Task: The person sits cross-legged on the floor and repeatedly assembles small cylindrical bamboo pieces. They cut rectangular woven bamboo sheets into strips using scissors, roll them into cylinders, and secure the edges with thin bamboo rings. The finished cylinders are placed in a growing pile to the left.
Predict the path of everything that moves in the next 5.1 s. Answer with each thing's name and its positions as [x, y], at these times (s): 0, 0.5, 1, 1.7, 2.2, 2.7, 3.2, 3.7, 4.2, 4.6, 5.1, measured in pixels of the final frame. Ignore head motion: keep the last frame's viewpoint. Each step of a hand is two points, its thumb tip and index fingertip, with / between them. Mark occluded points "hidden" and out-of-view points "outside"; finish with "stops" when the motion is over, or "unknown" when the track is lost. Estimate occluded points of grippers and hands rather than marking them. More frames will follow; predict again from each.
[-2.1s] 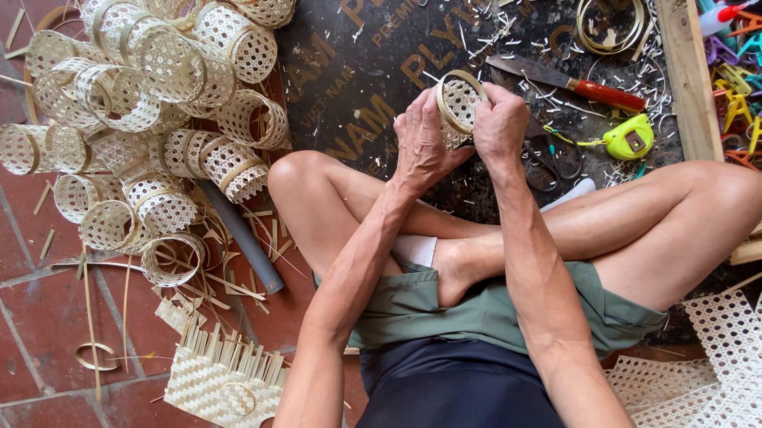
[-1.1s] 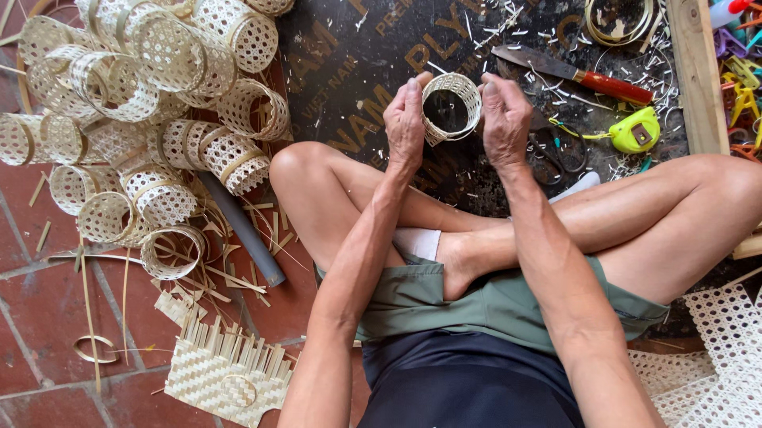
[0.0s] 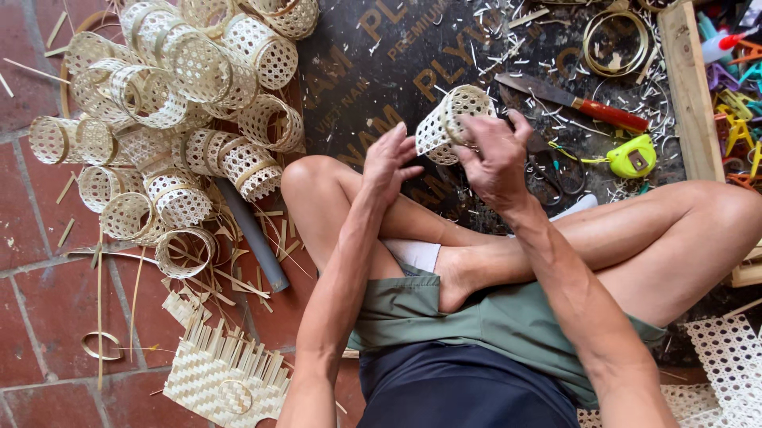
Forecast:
woven bamboo cylinder: [454, 125] [445, 86] [468, 126] [468, 126] [468, 126] [468, 126] [468, 126] [468, 126] [467, 132] stops
thin bamboo ring: [454, 118] [447, 102] hidden hidden hidden hidden hidden hidden hidden hidden hidden
thin bamboo ring: [616, 43] [616, 43] [610, 76] [488, 151] [476, 159] [477, 158] [495, 161] [475, 150] [465, 129] stops
left hand: [400, 129]/[406, 128] [444, 121]/[438, 124] [479, 177]/[480, 143] [441, 136]/[457, 125] [431, 143]/[445, 142] [431, 156]/[443, 147] [455, 174]/[460, 168] [454, 143]/[446, 118] [443, 129]/[433, 109] [441, 123]/[439, 117] [441, 120]/[444, 119]
right hand: [455, 148]/[462, 118] [576, 96]/[575, 95] [605, 74]/[598, 79] [531, 130]/[507, 148] [517, 133]/[503, 129] [509, 157]/[509, 139] [530, 149]/[520, 139] [496, 120]/[497, 112] [492, 109]/[494, 110] [484, 107]/[490, 106] [487, 104]/[485, 97]

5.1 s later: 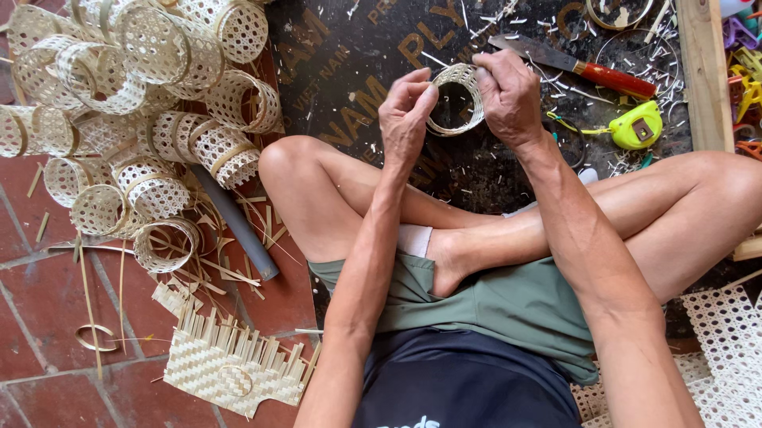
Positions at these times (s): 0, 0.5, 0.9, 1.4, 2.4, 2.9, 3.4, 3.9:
woven bamboo cylinder: [454, 100] [456, 101] [453, 105] [452, 105] [469, 193] [458, 209] [450, 217] [446, 214]
thin bamboo ring: hidden hidden hidden hidden [466, 156] [455, 172] [446, 181] [442, 173]
thin bamboo ring: [454, 99] [456, 99] [453, 106] [451, 106] [472, 226] [463, 246] [457, 257] [454, 254]
left hand: [430, 88]/[433, 87] [434, 76]/[445, 67] [423, 74]/[435, 62] [399, 132]/[435, 91] [466, 252]/[454, 135] [455, 265]/[430, 161] [450, 276]/[448, 214] [451, 267]/[444, 218]
right hand: [480, 68]/[477, 60] [480, 66]/[480, 68] [482, 76]/[479, 58] [477, 137]/[479, 98] [492, 246]/[504, 134] [500, 255]/[500, 155] [494, 262]/[491, 158] [485, 266]/[484, 153]

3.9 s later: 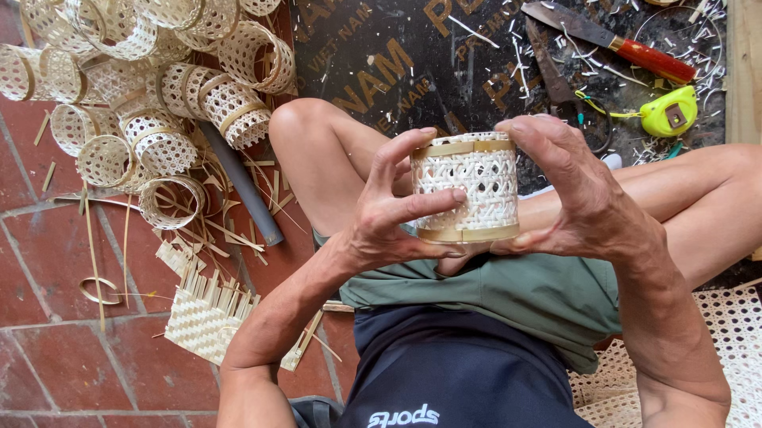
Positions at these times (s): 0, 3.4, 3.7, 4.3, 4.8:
woven bamboo cylinder: [466, 190] outside stops
left hand: [462, 247]/[461, 196] [420, 113]/[411, 88] [419, 104]/[406, 78] [422, 99]/[407, 72] [423, 99]/[410, 72]
right hand: [498, 249]/[513, 127] outside outside outside [737, 366]/outside

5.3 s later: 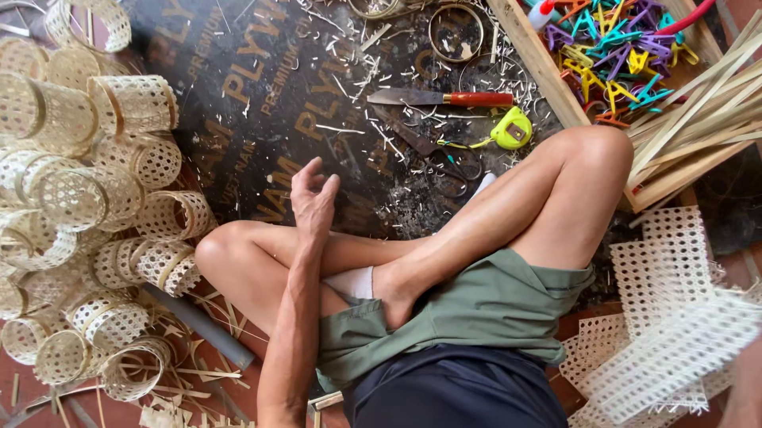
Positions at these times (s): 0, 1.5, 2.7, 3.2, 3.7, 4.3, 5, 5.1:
woven bamboo strip: [673, 354] [251, 251] [289, 270] [277, 217] [230, 140] [317, 256] [316, 275] [317, 276]
dark metal scissors: [426, 149] [406, 163] [369, 210] [399, 145] [407, 150] [397, 161] stops
left hand: [335, 178]/[317, 159] [264, 198]/[270, 171] [319, 219]/[330, 197] [272, 167]/[283, 161] [161, 121]/[167, 112] [362, 350]/[353, 336] [310, 295]/[324, 274] [307, 298]/[322, 271]
right hand: [727, 316]/outside [416, 189]/[414, 174] [388, 233]/[382, 223] [415, 163]/[414, 145] [391, 164]/[401, 157] [301, 195]/[291, 184] [356, 296]/[307, 277] [363, 305]/[310, 280]

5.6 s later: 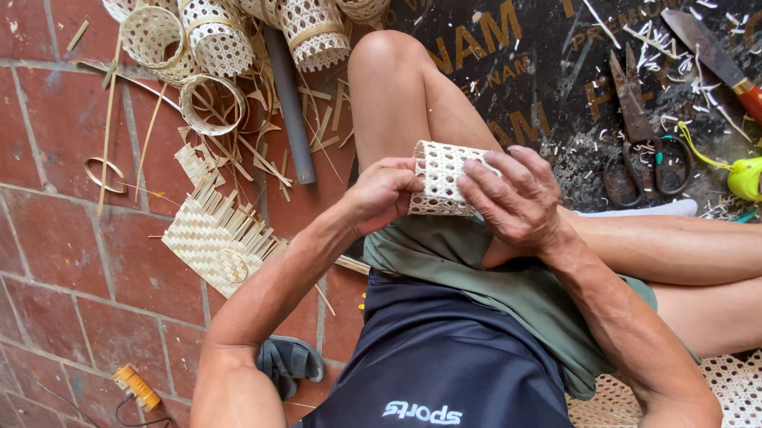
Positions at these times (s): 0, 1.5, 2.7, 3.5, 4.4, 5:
woven bamboo strip: [452, 180] [567, 132] [570, 111] [508, 133] [501, 145] [581, 91]
dark metal scissors: [639, 133] [675, 156] [708, 152] stops
left hand: [423, 186]/[447, 170] [534, 150]/[553, 123] [532, 140]/[540, 134] [498, 145]/[506, 143] [494, 150]/[498, 153] [524, 124]/[531, 119]
right hand: [472, 212]/[461, 176] [648, 187]/[705, 142] [586, 152]/[574, 142] [510, 140]/[538, 116] [505, 178]/[524, 117] [591, 137]/[601, 130]

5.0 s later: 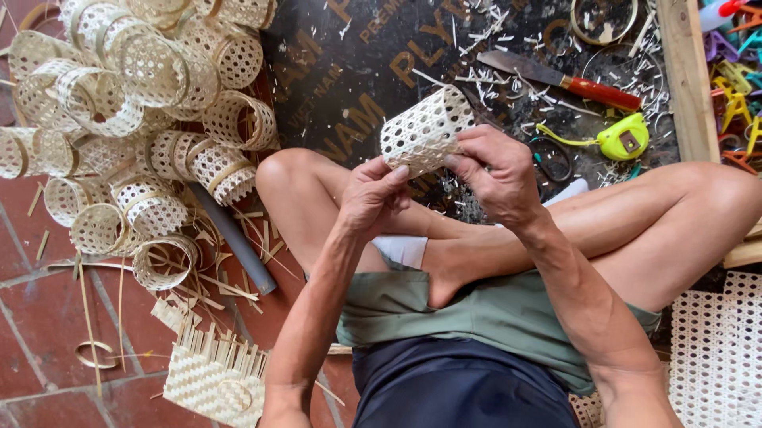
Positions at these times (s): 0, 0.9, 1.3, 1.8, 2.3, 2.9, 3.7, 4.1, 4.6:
woven bamboo strip: [427, 131] [430, 112] [433, 104] [434, 105] [434, 105] [438, 98] [434, 102] [431, 104] [433, 109]
thin bamboo ring: [604, 15] [604, 15] [580, 26] [604, 35] [622, 23] [444, 99] [431, 102] stops
left hand: [405, 168]/[412, 161] [436, 144]/[414, 82] [439, 135]/[417, 75] [440, 135]/[417, 77] [440, 135]/[417, 78] [443, 126]/[415, 73] [414, 137]/[404, 82] [401, 83]/[410, 71] [409, 77]/[417, 64]
right hand: [447, 162]/[451, 154] [526, 45]/[527, 39] [571, 42]/[566, 37] [655, 27]/[646, 26] [635, 34]/[626, 36] [475, 69]/[469, 73] [462, 72]/[452, 66] [451, 75]/[450, 72] [450, 78]/[453, 71]

